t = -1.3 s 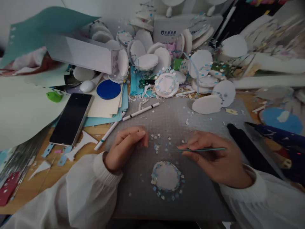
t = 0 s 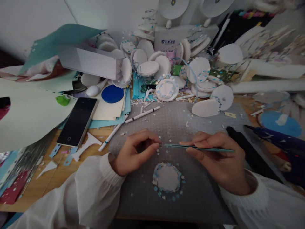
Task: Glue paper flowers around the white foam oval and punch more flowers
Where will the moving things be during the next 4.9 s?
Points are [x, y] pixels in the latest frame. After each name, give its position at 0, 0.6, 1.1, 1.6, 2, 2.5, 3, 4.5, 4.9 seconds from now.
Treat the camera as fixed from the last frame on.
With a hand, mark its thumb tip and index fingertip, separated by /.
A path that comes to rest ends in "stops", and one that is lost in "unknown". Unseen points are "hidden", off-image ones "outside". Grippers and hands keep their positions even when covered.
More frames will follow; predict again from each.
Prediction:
teal tweezers: [200, 148] [205, 146] [200, 149] [197, 151] [197, 151] [196, 152] [202, 146] [142, 167] [144, 173]
dark blue hot glue gun: [282, 141] [282, 141] [282, 141] [282, 141] [282, 141] [282, 141] [282, 141] hidden [268, 154]
tiny white paper flower: [162, 145] [166, 152] [165, 155] [164, 159] [163, 159] [164, 159] [167, 148] [156, 137] [161, 143]
left hand: [160, 144]/[161, 146] [165, 153]/[162, 153] [166, 156]/[162, 156] [166, 164]/[163, 161] [166, 166]/[163, 162] [166, 166]/[163, 162] [166, 159]/[166, 158] [159, 144]/[150, 155] [163, 154]/[152, 163]
right hand: [188, 150]/[199, 151] [194, 147]/[207, 147] [189, 152]/[200, 150] [188, 154]/[198, 152] [189, 154]/[198, 151] [188, 154]/[198, 153] [193, 148]/[206, 148] unknown

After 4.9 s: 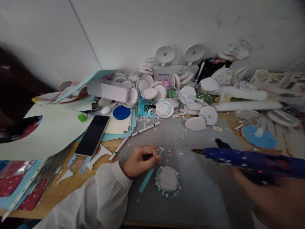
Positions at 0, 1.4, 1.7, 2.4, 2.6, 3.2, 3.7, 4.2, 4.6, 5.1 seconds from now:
teal tweezers: [150, 174] [151, 177] [152, 175] [152, 170] [153, 169] [196, 141] [183, 151] [182, 152] [181, 152] [178, 152]
dark blue hot glue gun: [255, 163] [215, 156] [228, 155] [267, 153] stops
tiny white paper flower: [162, 149] [164, 154] [160, 149] [153, 142] [152, 140] [174, 151] [167, 168] [167, 169] stops
left hand: [164, 157]/[156, 167] [166, 162]/[157, 173] [162, 158]/[159, 169] [155, 147]/[149, 160] [154, 145]/[147, 158] [163, 176]/[154, 182] [165, 176]/[159, 182] [165, 177]/[161, 182] stops
right hand: [226, 160]/[234, 159] [203, 155]/[207, 151] unknown

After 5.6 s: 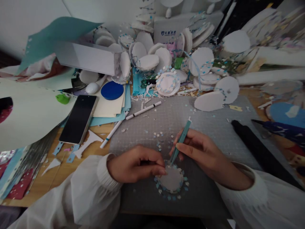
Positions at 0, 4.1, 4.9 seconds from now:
teal tweezers: [181, 141] [213, 121] [213, 131]
right hand: [174, 144]/[175, 146] [207, 123]/[205, 120] [202, 130]/[203, 129]

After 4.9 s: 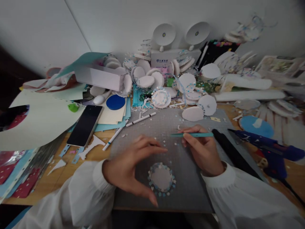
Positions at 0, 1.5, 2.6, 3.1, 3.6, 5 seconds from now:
teal tweezers: [192, 135] hidden [202, 141] [188, 148] [188, 149] [205, 130]
left hand: [157, 206]/[169, 155] [142, 151]/[158, 144] [85, 123]/[97, 112] [169, 155]/[166, 154] [167, 152]/[162, 153] unknown
right hand: [184, 134]/[186, 134] [263, 129]/[241, 126] [197, 146]/[198, 141] [183, 156]/[187, 149] [180, 154]/[185, 150] [198, 130]/[198, 129]

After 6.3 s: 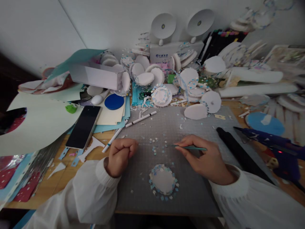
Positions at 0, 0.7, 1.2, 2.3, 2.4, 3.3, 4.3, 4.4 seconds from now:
teal tweezers: [189, 148] [192, 155] [190, 152] [189, 153] [190, 151] [181, 148] [190, 152] [188, 153]
left hand: [133, 153]/[125, 159] [157, 155]/[157, 154] [154, 154]/[158, 156] [156, 156]/[160, 158] [155, 155]/[160, 157] [144, 144]/[147, 143] [153, 153]/[157, 154] [154, 154]/[156, 155]
right hand: [178, 147]/[180, 149] [178, 156]/[182, 156] [180, 152]/[186, 153] [178, 153]/[184, 155] [180, 150]/[186, 152] [172, 147]/[174, 150] [179, 153]/[185, 154] [177, 155]/[183, 155]

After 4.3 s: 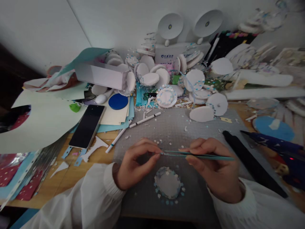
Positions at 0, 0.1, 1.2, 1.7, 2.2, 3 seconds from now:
teal tweezers: [199, 156] [197, 157] [139, 161] [142, 163] [147, 171] [149, 170]
dark blue hot glue gun: [280, 148] [280, 148] [280, 148] hidden hidden [207, 144]
tiny pale blue paper flower: [162, 153] [162, 153] [143, 130] [153, 135] [161, 144] [164, 148]
left hand: [159, 155]/[163, 156] [160, 156]/[163, 157] [146, 141]/[144, 154] [153, 145]/[148, 158] [163, 156]/[152, 167] [164, 157]/[151, 169]

